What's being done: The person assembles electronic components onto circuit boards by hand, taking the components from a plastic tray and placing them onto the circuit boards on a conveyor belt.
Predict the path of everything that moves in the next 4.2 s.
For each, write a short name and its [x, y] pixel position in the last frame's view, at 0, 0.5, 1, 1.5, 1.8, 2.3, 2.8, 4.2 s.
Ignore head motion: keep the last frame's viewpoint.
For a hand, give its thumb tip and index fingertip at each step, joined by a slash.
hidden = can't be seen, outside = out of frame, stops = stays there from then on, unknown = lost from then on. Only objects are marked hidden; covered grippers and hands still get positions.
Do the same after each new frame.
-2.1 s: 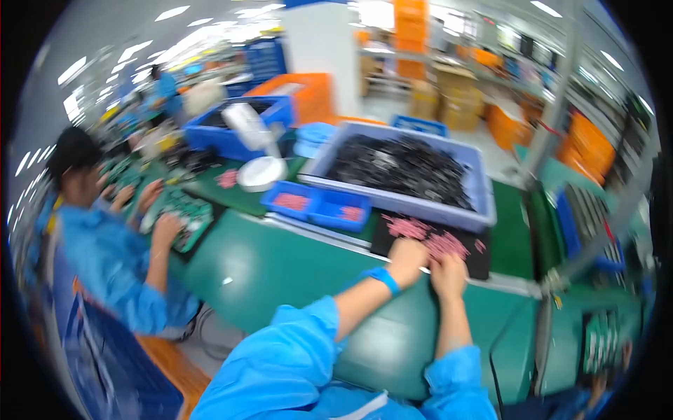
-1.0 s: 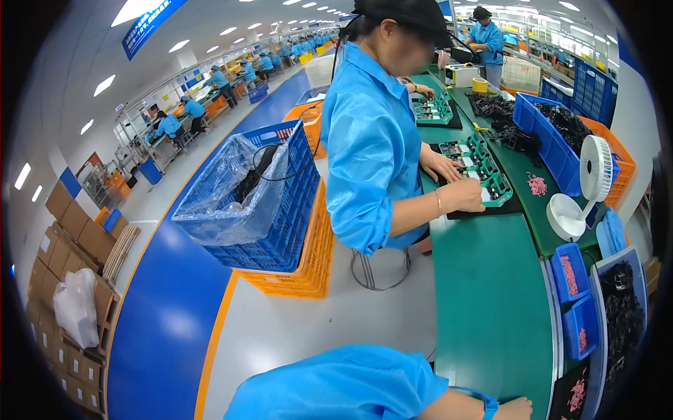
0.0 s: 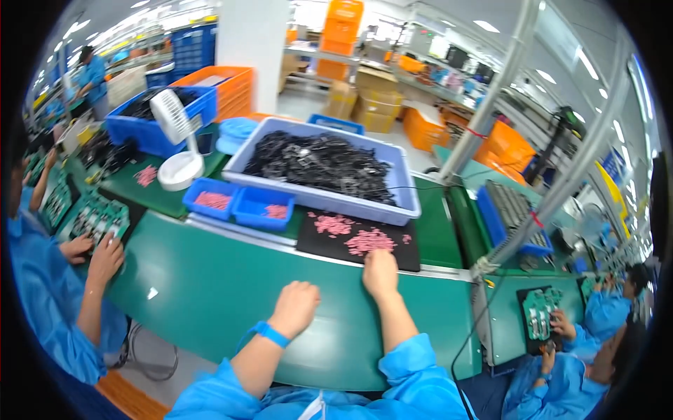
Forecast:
black tray with four green circuit board housings: [98, 223] [98, 223] [98, 223] [98, 223] [98, 223] [98, 223] [98, 223] [176, 282]
left hand: [314, 302]/[313, 301] [307, 303]/[305, 303] [295, 301]/[294, 300] [292, 298]/[292, 298] [292, 298]/[291, 299] [303, 312]/[303, 310] [259, 325]/[256, 322] [141, 247]/[141, 246]
right hand: [369, 259]/[370, 259] [360, 259]/[362, 259] [354, 260]/[355, 256] [353, 259]/[354, 254] [353, 260]/[354, 255] [348, 261]/[348, 259] [372, 255]/[374, 256] [358, 266]/[359, 266]

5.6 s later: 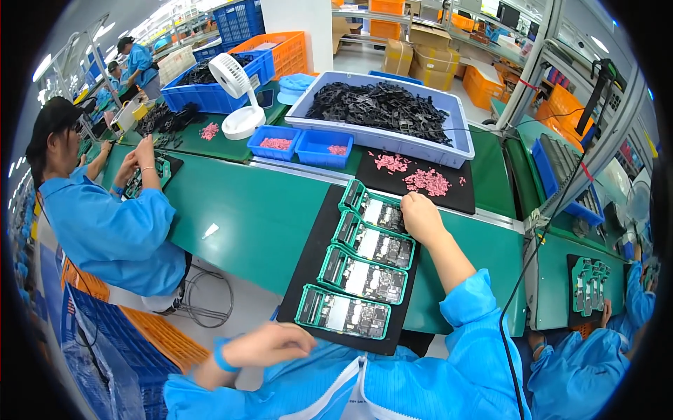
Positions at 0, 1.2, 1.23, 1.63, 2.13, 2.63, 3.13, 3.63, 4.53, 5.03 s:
left hand: [304, 355]/[306, 351] [390, 244]/[388, 243] [390, 245]/[388, 244] [385, 253]/[385, 249] [387, 169]/[386, 169] [398, 184]/[398, 182] [393, 184]/[391, 183] [389, 247]/[388, 244] [386, 278]/[383, 276] [378, 278]/[376, 275]
right hand: [409, 212]/[406, 207] [418, 215]/[412, 209] [419, 215]/[413, 209] [421, 198]/[421, 194] [425, 198]/[425, 196] [418, 230]/[421, 229] [416, 229]/[418, 229] [419, 224]/[420, 224] [424, 228]/[426, 227] [381, 309]/[384, 307]

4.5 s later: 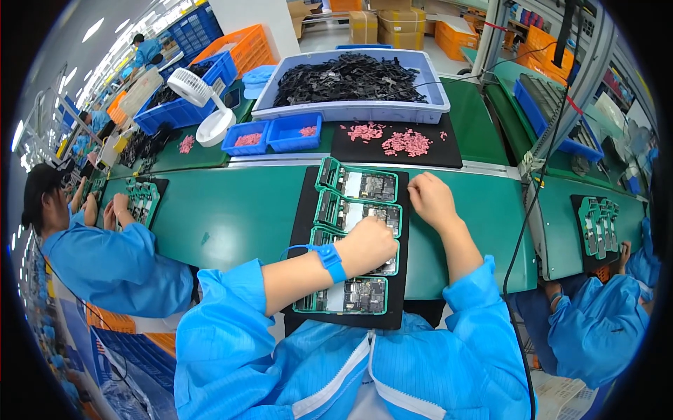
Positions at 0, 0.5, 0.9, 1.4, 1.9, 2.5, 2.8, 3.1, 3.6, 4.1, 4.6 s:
black tray with four green circuit board housings: [350, 241] [350, 241] [350, 241] [350, 241] [350, 241] [350, 241] [350, 241] [350, 241] [350, 241] [362, 240] [366, 240]
left hand: [380, 249]/[376, 248] [371, 251]/[370, 248] [371, 249]/[370, 249] [368, 235]/[369, 229] [352, 155]/[350, 152] [309, 175]/[311, 176] [311, 178]/[311, 178] [312, 178]/[311, 177] [314, 178]/[314, 177] [313, 176]/[313, 175] [306, 171]/[307, 172]
right hand: [411, 190]/[413, 190] [379, 283]/[382, 280] [380, 288]/[381, 284] [387, 291]/[378, 281] [377, 148]/[380, 145] [388, 177]/[391, 176] [390, 195]/[392, 194] [391, 194]/[392, 192] [395, 195]/[389, 193] [417, 174]/[418, 170] [426, 172]/[424, 165]

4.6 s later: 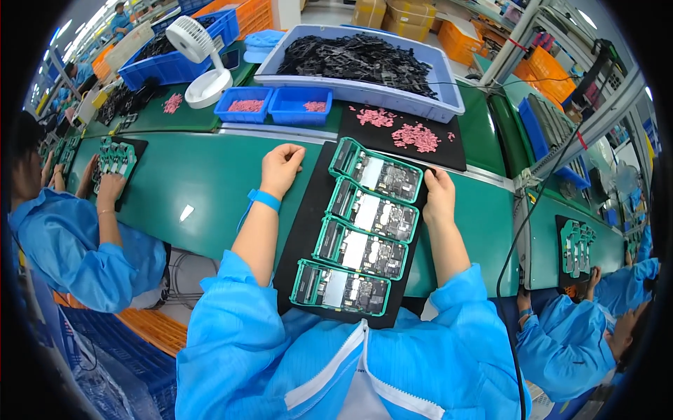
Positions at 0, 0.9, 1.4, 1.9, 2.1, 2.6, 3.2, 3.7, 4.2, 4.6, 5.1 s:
black tray with four green circuit board housings: [360, 232] [504, 244] [510, 239] stops
black tray with four green circuit board housings: [116, 166] [116, 166] [116, 166] [116, 166] [191, 180] [198, 185] [339, 225] [363, 227] stops
left hand: [302, 152]/[302, 153] [303, 176]/[305, 170] [352, 172]/[351, 147] [170, 222]/[171, 218] [157, 241]/[159, 238] [158, 249]/[162, 246] [303, 320]/[331, 321] [324, 338]/[335, 331] [373, 151]/[371, 147] [391, 145]/[391, 143] [389, 148]/[386, 146]
right hand: [426, 171]/[424, 164] [535, 265]/[549, 270] [397, 168]/[398, 160] [230, 197]/[231, 201] [216, 194]/[222, 201] [229, 210]/[234, 204] [392, 165]/[393, 168] [403, 151]/[404, 149] [404, 153]/[407, 152] stops

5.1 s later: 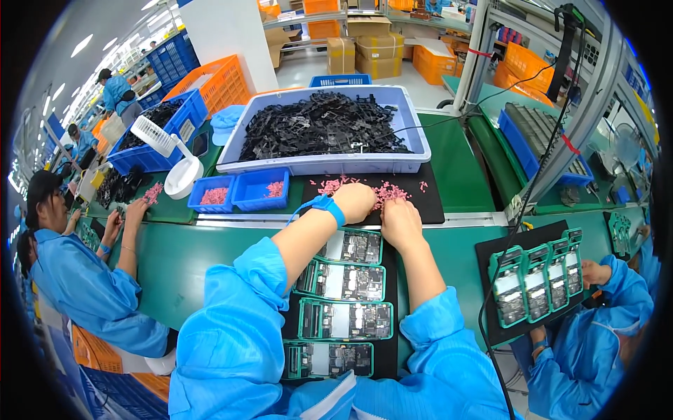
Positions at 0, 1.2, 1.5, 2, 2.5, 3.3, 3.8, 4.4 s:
left hand: [366, 211]/[363, 209] [362, 237]/[361, 237] [360, 239]/[361, 238] [363, 236]/[363, 235] [367, 236]/[365, 234] [382, 210]/[381, 209] [379, 213]/[379, 212] [361, 239]/[359, 235]
right hand: [386, 215]/[389, 213] [385, 213]/[386, 214] [390, 216]/[392, 216] [380, 268]/[382, 267] [379, 269]/[380, 266] [408, 223]/[407, 220] [403, 212]/[406, 211] [405, 210]/[406, 210]

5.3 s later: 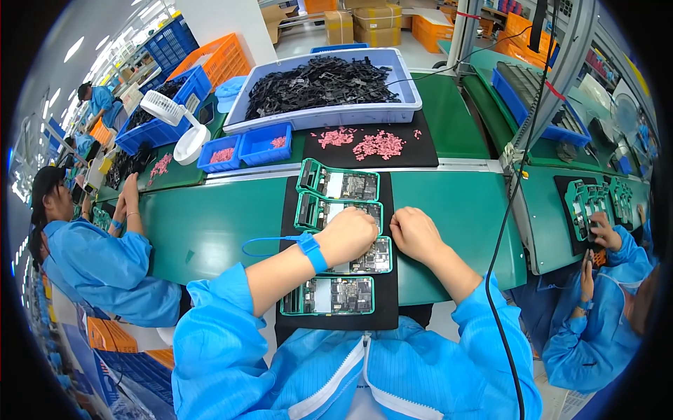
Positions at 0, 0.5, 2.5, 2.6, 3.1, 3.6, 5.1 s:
left hand: [370, 240]/[364, 239] [369, 251]/[365, 249] [305, 146]/[303, 141] [312, 147]/[311, 143] [331, 148]/[333, 146] [333, 149]/[330, 146] [356, 193]/[354, 192]
right hand: [394, 226]/[397, 225] [396, 227]/[397, 227] [369, 173]/[368, 170] [361, 158]/[361, 155] [353, 151]/[352, 146] [390, 179]/[394, 178] [389, 202]/[391, 200]

